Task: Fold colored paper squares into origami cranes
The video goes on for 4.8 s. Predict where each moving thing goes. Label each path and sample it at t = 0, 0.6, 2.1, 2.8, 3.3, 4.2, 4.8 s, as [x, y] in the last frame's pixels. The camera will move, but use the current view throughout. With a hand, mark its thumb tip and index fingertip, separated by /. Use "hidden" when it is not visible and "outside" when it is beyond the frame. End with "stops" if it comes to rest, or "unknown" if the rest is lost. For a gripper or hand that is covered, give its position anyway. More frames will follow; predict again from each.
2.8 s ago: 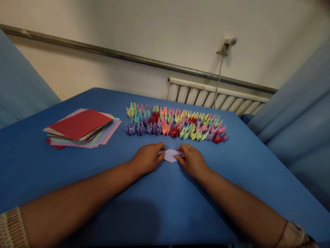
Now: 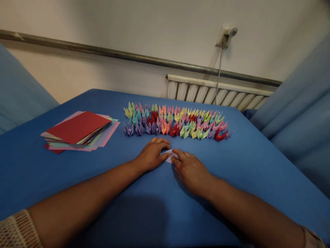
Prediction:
lilac folded origami paper: [170, 156] [169, 158] [172, 156] [171, 156] [173, 157] [172, 159] [170, 164]
left hand: [170, 154]/[171, 150] [169, 155]/[170, 155] [170, 155]/[170, 158] [163, 153]/[165, 155] [168, 157]/[169, 158] [169, 156]/[170, 155] [168, 162]/[171, 156]
right hand: [177, 166]/[170, 158] [176, 168]/[170, 158] [175, 154]/[176, 156] [178, 153]/[178, 152] [177, 154]/[178, 153] [176, 157]/[177, 157] [174, 163]/[176, 161]

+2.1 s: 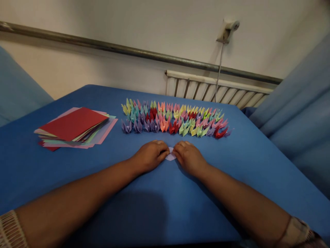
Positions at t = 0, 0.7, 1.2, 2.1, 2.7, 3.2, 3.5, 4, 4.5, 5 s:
lilac folded origami paper: [171, 154] [169, 154] [171, 155] [171, 156] [168, 161] [169, 161] [169, 162] [169, 162] [169, 164] [172, 147]
left hand: [169, 153]/[168, 156] [162, 150]/[163, 152] [167, 154]/[168, 156] [168, 154]/[168, 152] [167, 159]/[170, 153] [166, 160]/[168, 154] [167, 161]/[167, 156] [168, 157]/[169, 154] [168, 161]/[169, 158] [171, 149]/[170, 149]
right hand: [174, 152]/[174, 154] [176, 151]/[176, 149] [176, 152]/[176, 151] [175, 155]/[175, 155] [173, 161]/[174, 159] [174, 160]/[174, 156] [172, 162]/[173, 160] [175, 158]/[175, 157] [172, 160]/[172, 156] [176, 149]/[175, 151]

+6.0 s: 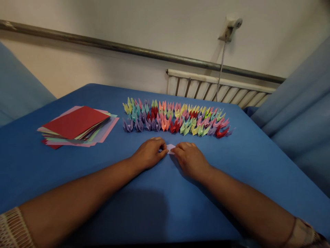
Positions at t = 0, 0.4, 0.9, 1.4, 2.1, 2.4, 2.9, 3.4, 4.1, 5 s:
lilac folded origami paper: [170, 148] [170, 148] [169, 149] [168, 151] [171, 150] [171, 151] [171, 151] [170, 151] [166, 152] [162, 153]
left hand: [167, 151]/[166, 152] [166, 149]/[165, 148] [168, 148]/[170, 146] [166, 149]/[168, 150] [169, 151]/[169, 153] [169, 150]/[169, 153] [168, 148]/[167, 150] [166, 147]/[167, 149] [159, 152]/[163, 151] [156, 149]/[161, 148]
right hand: [176, 155]/[172, 153] [175, 158]/[171, 155] [175, 160]/[170, 155] [175, 161]/[171, 155] [175, 152]/[173, 153] [176, 152]/[173, 154] [175, 149]/[175, 151] [175, 149]/[175, 150] [169, 151]/[172, 150] [165, 153]/[167, 150]

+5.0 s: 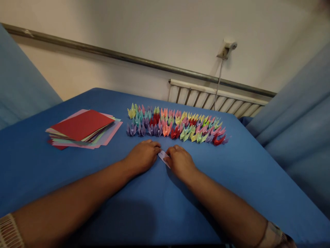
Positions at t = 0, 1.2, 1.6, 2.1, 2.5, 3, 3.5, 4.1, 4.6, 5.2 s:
lilac folded origami paper: [163, 157] [166, 157] [166, 158] [166, 157] [166, 149] [165, 144] [167, 141] [169, 148] stops
left hand: [158, 153]/[162, 153] [160, 197]/[171, 193] [165, 155]/[168, 151] [164, 156]/[163, 155] [166, 148]/[164, 148] [167, 144]/[163, 134] [170, 147]/[169, 144] [170, 148]/[166, 146] stops
right hand: [166, 157]/[168, 154] [169, 160]/[172, 158] [167, 160]/[169, 155] [164, 159]/[166, 153] [167, 150]/[168, 147] [172, 147]/[171, 150] [172, 148]/[172, 150] [172, 146]/[173, 150] [170, 147]/[175, 149] [171, 148]/[171, 151]

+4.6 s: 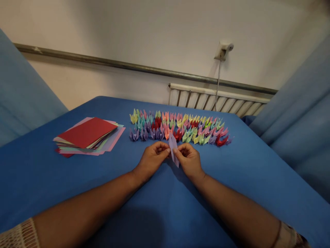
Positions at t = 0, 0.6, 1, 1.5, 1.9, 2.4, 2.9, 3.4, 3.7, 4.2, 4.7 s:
lilac folded origami paper: [174, 150] [171, 150] [171, 152] [172, 155] [171, 157] [167, 163] [172, 153] [174, 153] [174, 151] [173, 151] [172, 153]
left hand: [173, 150]/[170, 150] [173, 151]/[170, 148] [173, 150]/[168, 150] [174, 152]/[168, 154] [173, 150]/[166, 151] [168, 142]/[165, 145] [172, 148]/[167, 150] [172, 152]/[173, 149] [173, 152]/[172, 148] [172, 151]/[172, 147] [173, 149]/[169, 150]
right hand: [173, 150]/[178, 152] [174, 151]/[174, 153] [172, 150]/[175, 151] [172, 150]/[175, 153] [169, 154]/[174, 157] [165, 161]/[171, 162] [173, 148]/[174, 154] [176, 148]/[177, 146] [177, 149]/[174, 147] [176, 151]/[174, 146] [173, 150]/[176, 150]

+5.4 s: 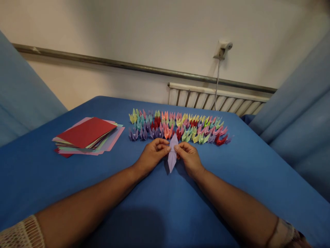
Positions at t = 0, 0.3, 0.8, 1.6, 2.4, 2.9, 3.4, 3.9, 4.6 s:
lilac folded origami paper: [173, 152] [173, 152] [171, 145] [173, 152] [172, 146] [173, 147] [170, 144] [170, 145] [173, 145]
right hand: [174, 146]/[177, 152] [175, 146]/[176, 153] [175, 151]/[169, 154] [175, 148]/[175, 147] [171, 150]/[174, 150] stops

